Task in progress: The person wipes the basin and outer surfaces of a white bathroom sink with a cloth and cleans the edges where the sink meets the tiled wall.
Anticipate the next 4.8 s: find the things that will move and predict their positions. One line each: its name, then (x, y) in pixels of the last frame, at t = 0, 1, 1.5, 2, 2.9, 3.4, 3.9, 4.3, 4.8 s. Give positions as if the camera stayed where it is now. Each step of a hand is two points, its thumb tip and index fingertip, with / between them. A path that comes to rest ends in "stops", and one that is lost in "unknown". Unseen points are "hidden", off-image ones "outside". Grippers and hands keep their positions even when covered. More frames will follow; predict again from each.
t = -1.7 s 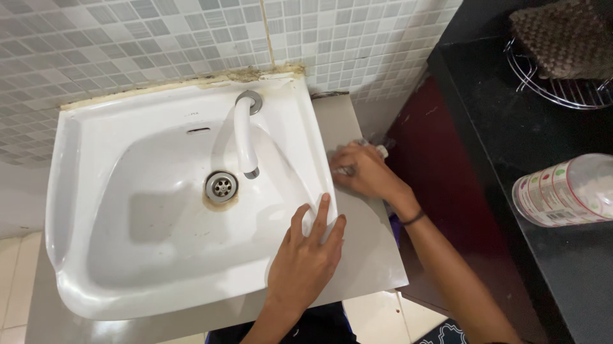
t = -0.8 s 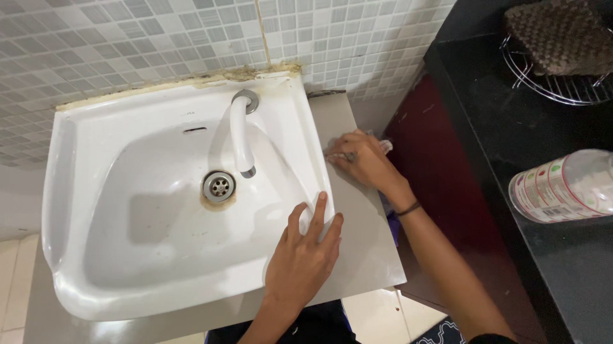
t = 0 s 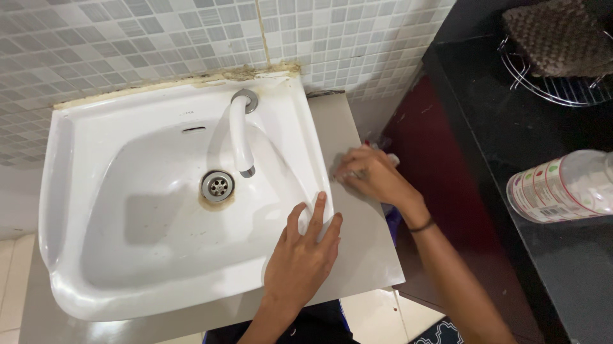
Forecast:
small grey patterned cloth: (362, 170) (370, 161) (381, 179) (401, 233) (409, 283) (384, 200) (374, 206) (377, 266) (391, 239)
left hand: (335, 241)/(335, 215) (333, 243)/(334, 216) (334, 245)/(335, 219) (331, 244)/(334, 219) (331, 250)/(334, 225) stops
right hand: (343, 180)/(338, 175) (358, 162)/(357, 152) (367, 182)/(366, 174) (389, 238)/(385, 232) (391, 278)/(392, 267) (362, 193)/(359, 190) (354, 202)/(350, 195) (361, 258)/(362, 249) (360, 234)/(354, 227)

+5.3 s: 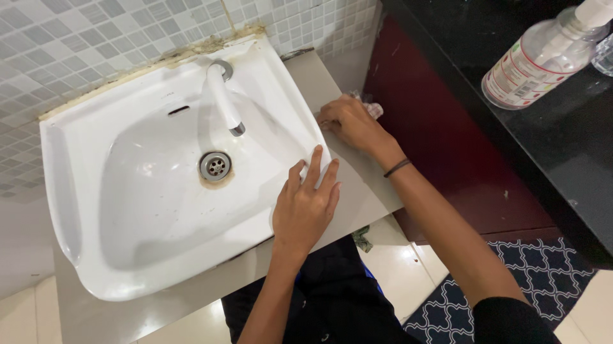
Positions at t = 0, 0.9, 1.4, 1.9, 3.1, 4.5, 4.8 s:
small grey patterned cloth: (358, 111) (386, 197) (358, 112) (369, 138) (371, 199) (379, 205) (336, 240)
left hand: (338, 185)/(334, 161) (335, 184)/(334, 161) (336, 184)/(334, 159) (330, 179)/(325, 154) (243, 231)/(245, 212) (210, 235)/(203, 227) (210, 234)/(202, 223)
right hand: (324, 125)/(320, 122) (355, 197)/(350, 191) (322, 125)/(313, 120) (337, 153)/(330, 149) (350, 192)/(347, 187) (362, 204)/(356, 191) (313, 239)/(308, 224)

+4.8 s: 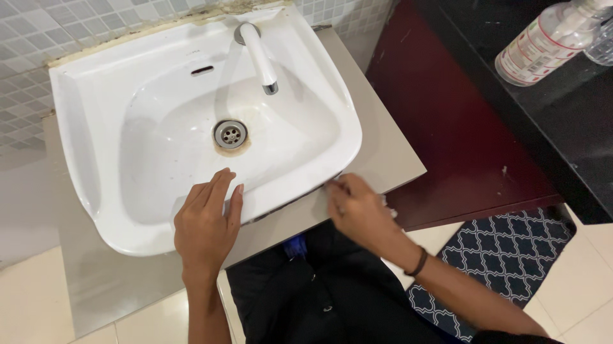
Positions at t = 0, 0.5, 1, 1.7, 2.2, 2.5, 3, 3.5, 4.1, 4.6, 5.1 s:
small grey patterned cloth: (354, 201) (388, 160) (383, 107) (353, 181) (385, 157) (375, 126) (374, 137) (344, 198) (361, 201) (307, 218) (308, 224)
left hand: (237, 186)/(229, 174) (237, 185)/(230, 174) (237, 187)/(230, 175) (234, 187)/(229, 176) (232, 186)/(227, 176) (230, 186)/(226, 176) (229, 186)/(224, 177) (228, 185)/(224, 178) (228, 187)/(225, 181) (228, 189)/(225, 185) (167, 246)/(163, 231)
right hand: (332, 199)/(327, 186) (372, 157)/(362, 151) (358, 110)/(350, 102) (353, 189)/(349, 168) (374, 164)/(362, 149) (363, 133)/(350, 115) (366, 143)/(353, 127) (343, 201)/(333, 178) (358, 203)/(349, 185) (304, 221)/(293, 200) (300, 227)/(293, 210)

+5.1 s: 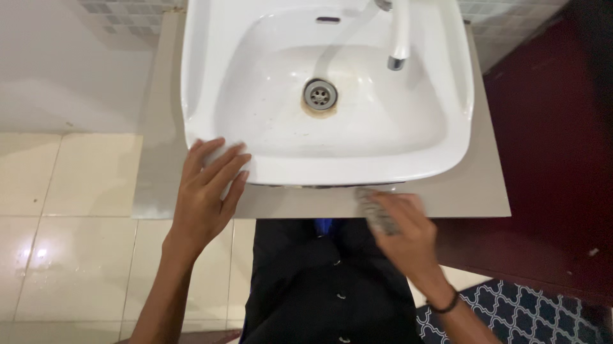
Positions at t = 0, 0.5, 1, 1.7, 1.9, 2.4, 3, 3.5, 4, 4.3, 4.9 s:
small grey patterned cloth: (376, 212) (300, 210) (341, 212) (251, 206) (260, 220) (241, 195) hidden hidden hidden hidden hidden
left hand: (246, 173)/(249, 158) (237, 179)/(243, 154) (219, 184)/(226, 166) (260, 241)/(254, 229) (265, 235)/(248, 208) (253, 218)/(244, 201) (229, 213)/(226, 196) (254, 207)/(251, 194) (166, 200)/(166, 190) (155, 199)/(161, 187) (141, 158)/(144, 148)
right hand: (366, 211)/(369, 192) (299, 218)/(295, 196) (337, 219)/(333, 197) (263, 236)/(255, 193) (273, 251)/(267, 193) (370, 164)/(369, 153) (374, 135)/(374, 143) (363, 137)/(367, 140) (365, 133)/(372, 138) stops

